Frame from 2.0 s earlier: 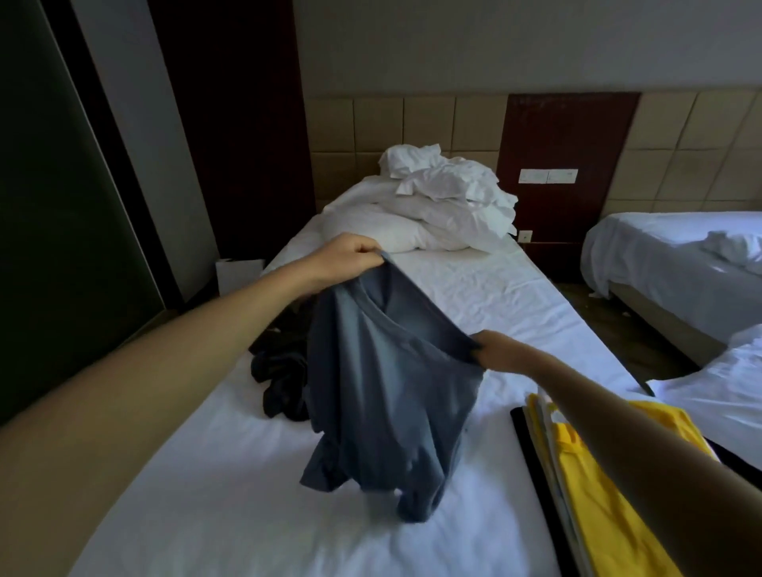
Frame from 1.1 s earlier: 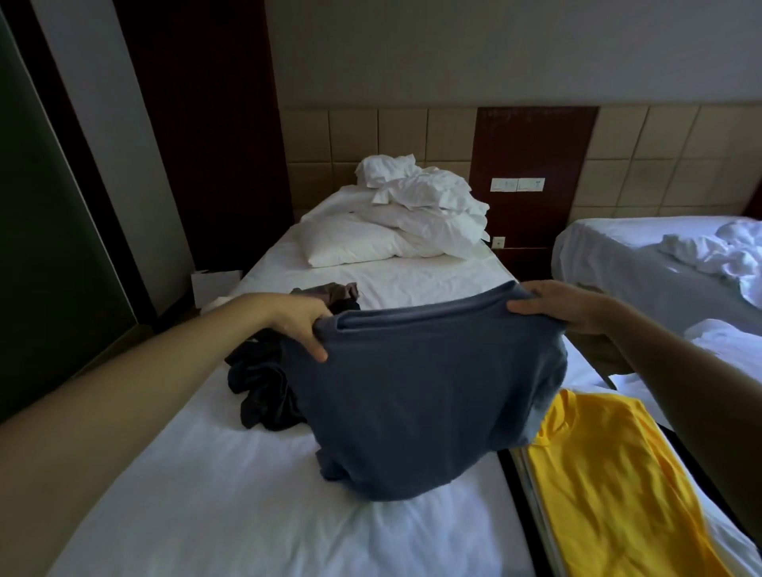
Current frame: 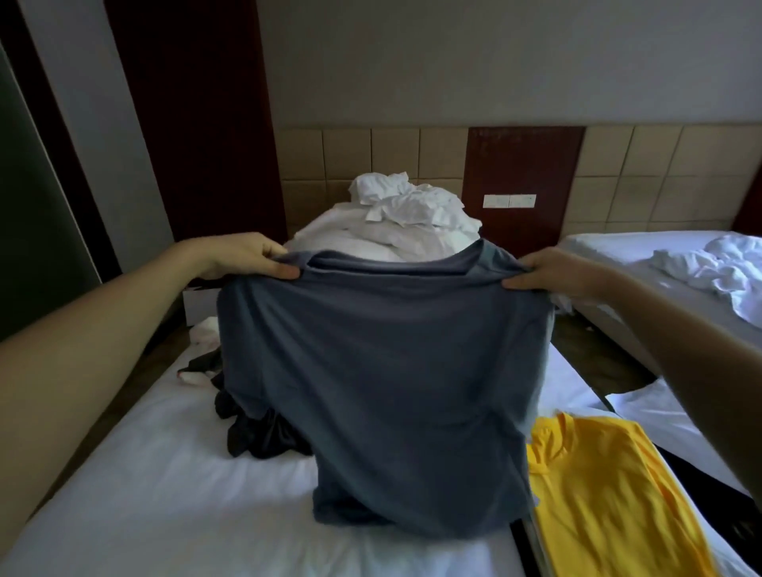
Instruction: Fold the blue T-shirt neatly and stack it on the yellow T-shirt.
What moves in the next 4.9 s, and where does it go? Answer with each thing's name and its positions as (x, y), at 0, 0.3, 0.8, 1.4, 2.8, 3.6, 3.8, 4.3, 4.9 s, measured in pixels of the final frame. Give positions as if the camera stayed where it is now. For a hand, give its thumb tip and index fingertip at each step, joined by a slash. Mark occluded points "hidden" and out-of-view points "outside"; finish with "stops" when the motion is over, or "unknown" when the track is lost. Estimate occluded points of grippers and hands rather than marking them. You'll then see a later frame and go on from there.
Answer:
blue T-shirt: (399, 387) (399, 390) (386, 370) (384, 381) (362, 520) (365, 539) (366, 540) (352, 470) (363, 400)
left hand: (311, 276)/(302, 281) (304, 274)/(305, 273) (302, 267)/(303, 267) (299, 273)/(297, 285) outside (289, 521)/(260, 525) (294, 525)/(289, 533) (230, 412)/(238, 411) (235, 328)/(241, 330)
right hand: (494, 285)/(505, 288) (469, 280)/(478, 286) (481, 240)/(474, 255) (475, 288)/(481, 295) (483, 569)/(499, 568) (445, 507)/(466, 506) (439, 506)/(445, 518) (471, 397)/(467, 404) (488, 312)/(496, 322)

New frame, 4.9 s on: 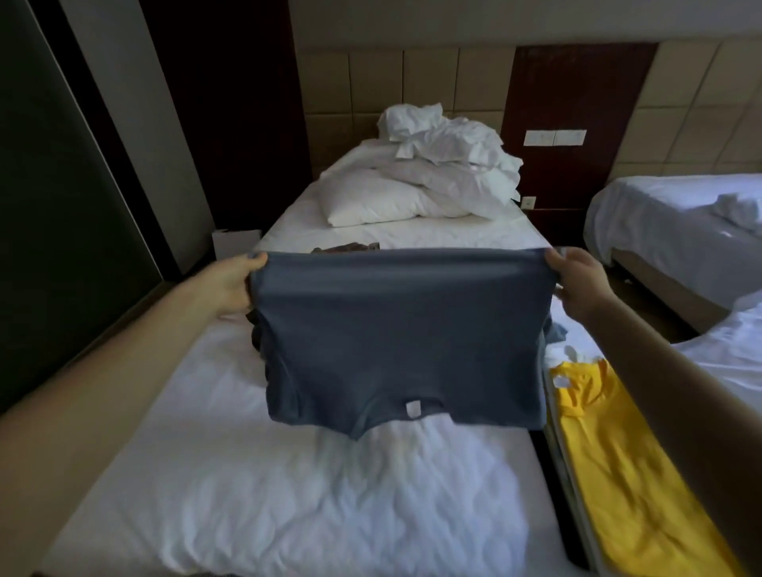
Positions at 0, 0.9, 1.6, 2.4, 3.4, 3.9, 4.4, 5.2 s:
blue T-shirt: (405, 335) (388, 276) (378, 451) (381, 478) (386, 475) (382, 477) (391, 480) (446, 489)
left hand: (272, 260)/(278, 263) (243, 212)/(254, 213) (258, 491)/(259, 488) (277, 491)/(272, 494) (279, 405)/(274, 407) (397, 446)/(401, 416) (418, 409)/(413, 387) (550, 402)/(545, 395)
right hand: (541, 250)/(550, 261) (536, 212)/(534, 201) (509, 495)/(509, 510) (504, 505)/(518, 510) (470, 393)/(470, 390) (419, 445)/(416, 426) (522, 438)/(529, 430) (554, 444)/(555, 446)

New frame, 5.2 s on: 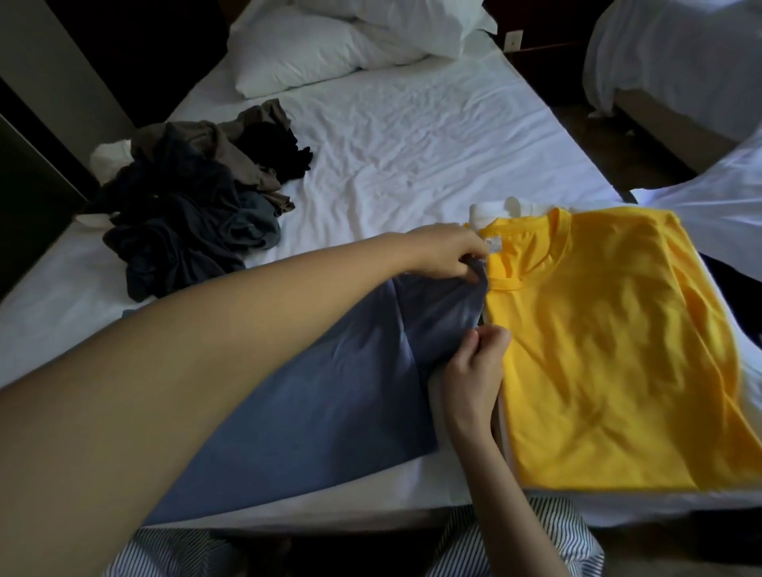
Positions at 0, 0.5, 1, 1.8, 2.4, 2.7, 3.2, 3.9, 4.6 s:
blue T-shirt: (316, 404) (307, 403) (270, 406) (234, 396) (245, 395) (272, 387) (242, 395) (220, 397) (199, 402)
left hand: (475, 276)/(465, 268) (454, 274)/(444, 270) (397, 278)/(404, 268) (380, 383)/(389, 329) (211, 403)/(234, 373) (64, 389)/(71, 403) (62, 401)/(66, 404) (33, 420)/(29, 405) (28, 417)/(44, 398)
right hand: (472, 331)/(472, 333) (447, 344)/(451, 353) (417, 345)/(413, 319) (384, 413)/(384, 395) (275, 437)/(290, 405) (124, 437)/(144, 389) (64, 445)/(105, 381) (65, 420)/(101, 381) (15, 480)/(23, 490)

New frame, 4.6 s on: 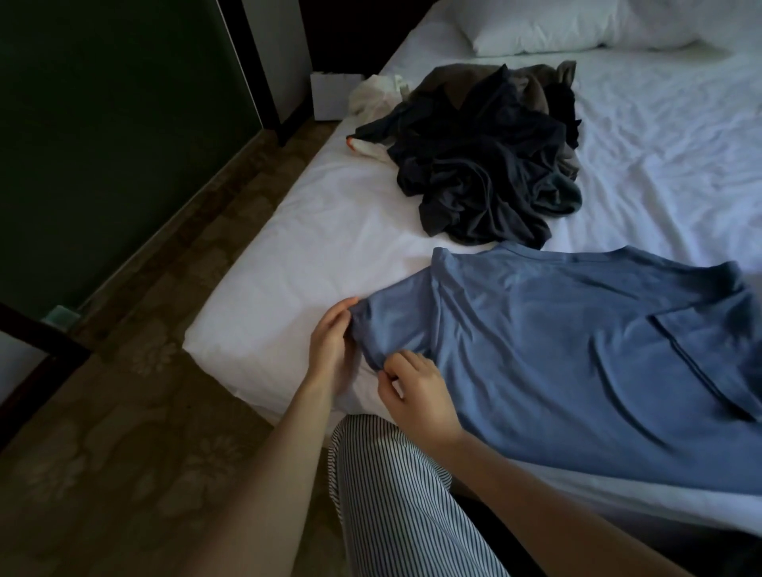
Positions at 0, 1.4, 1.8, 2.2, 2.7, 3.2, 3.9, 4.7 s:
blue T-shirt: (577, 357) (595, 364) (614, 364) (612, 366) (621, 369) (617, 366) (681, 372) (690, 380)
left hand: (352, 314)/(360, 301) (345, 304)/(355, 297) (498, 278)/(505, 272) (482, 353)/(476, 328) (424, 299)/(427, 297) (449, 284)/(442, 286) (522, 251)/(524, 243) (735, 285)/(730, 277)
right hand: (383, 370)/(390, 382) (408, 357)/(383, 327) (493, 361)/(493, 354) (492, 352)/(483, 346) (439, 428)/(443, 383) (460, 419)/(436, 384) (621, 366)/(620, 365) outside

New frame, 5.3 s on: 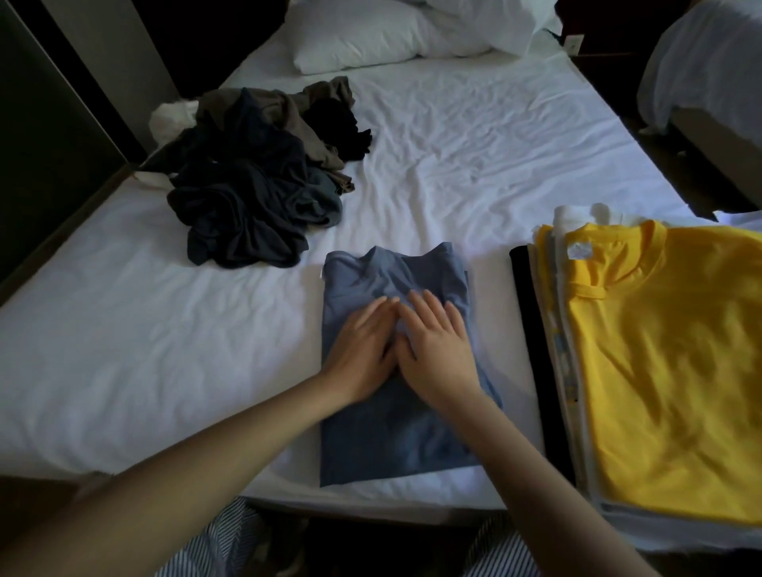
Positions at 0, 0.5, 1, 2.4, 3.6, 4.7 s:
blue T-shirt: (402, 366) (402, 366) (402, 366) (402, 362) (405, 397) (405, 397)
left hand: (401, 337)/(400, 308) (385, 324)/(385, 295) (404, 299)/(409, 269) (363, 475)/(384, 429) (383, 408)/(392, 358) (410, 322)/(405, 280)
right hand: (403, 334)/(401, 311) (419, 310)/(432, 294) (422, 283)/(425, 258) (468, 430)/(492, 399) (416, 397)/(434, 351) (397, 484)/(452, 448)

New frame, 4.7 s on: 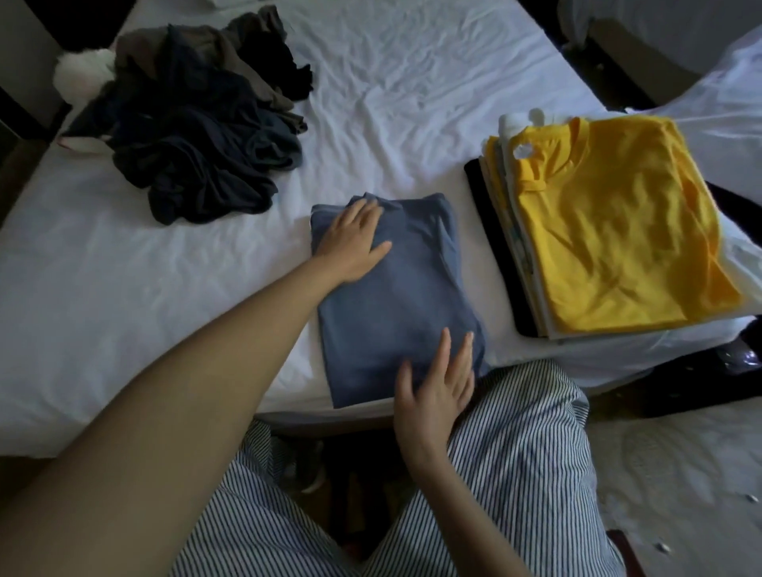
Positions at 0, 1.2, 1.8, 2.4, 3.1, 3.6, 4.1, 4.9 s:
blue T-shirt: (395, 300) (402, 281) (579, 193) (649, 229) (621, 247) (619, 251) (615, 243) (615, 243)
left hand: (388, 238)/(376, 203) (395, 202)/(387, 203) (559, 77)/(556, 80) (621, 135)/(644, 85) (611, 145)/(623, 110) (572, 134)/(583, 95) (620, 172)/(619, 137) (555, 250)/(576, 228)
right hand: (404, 360)/(442, 328) (434, 338)/(443, 327) (657, 251)/(643, 244) (719, 270)/outside (612, 230)/(617, 203) (608, 224)/(613, 203) (622, 165)/(620, 141) (620, 201)/(614, 189)

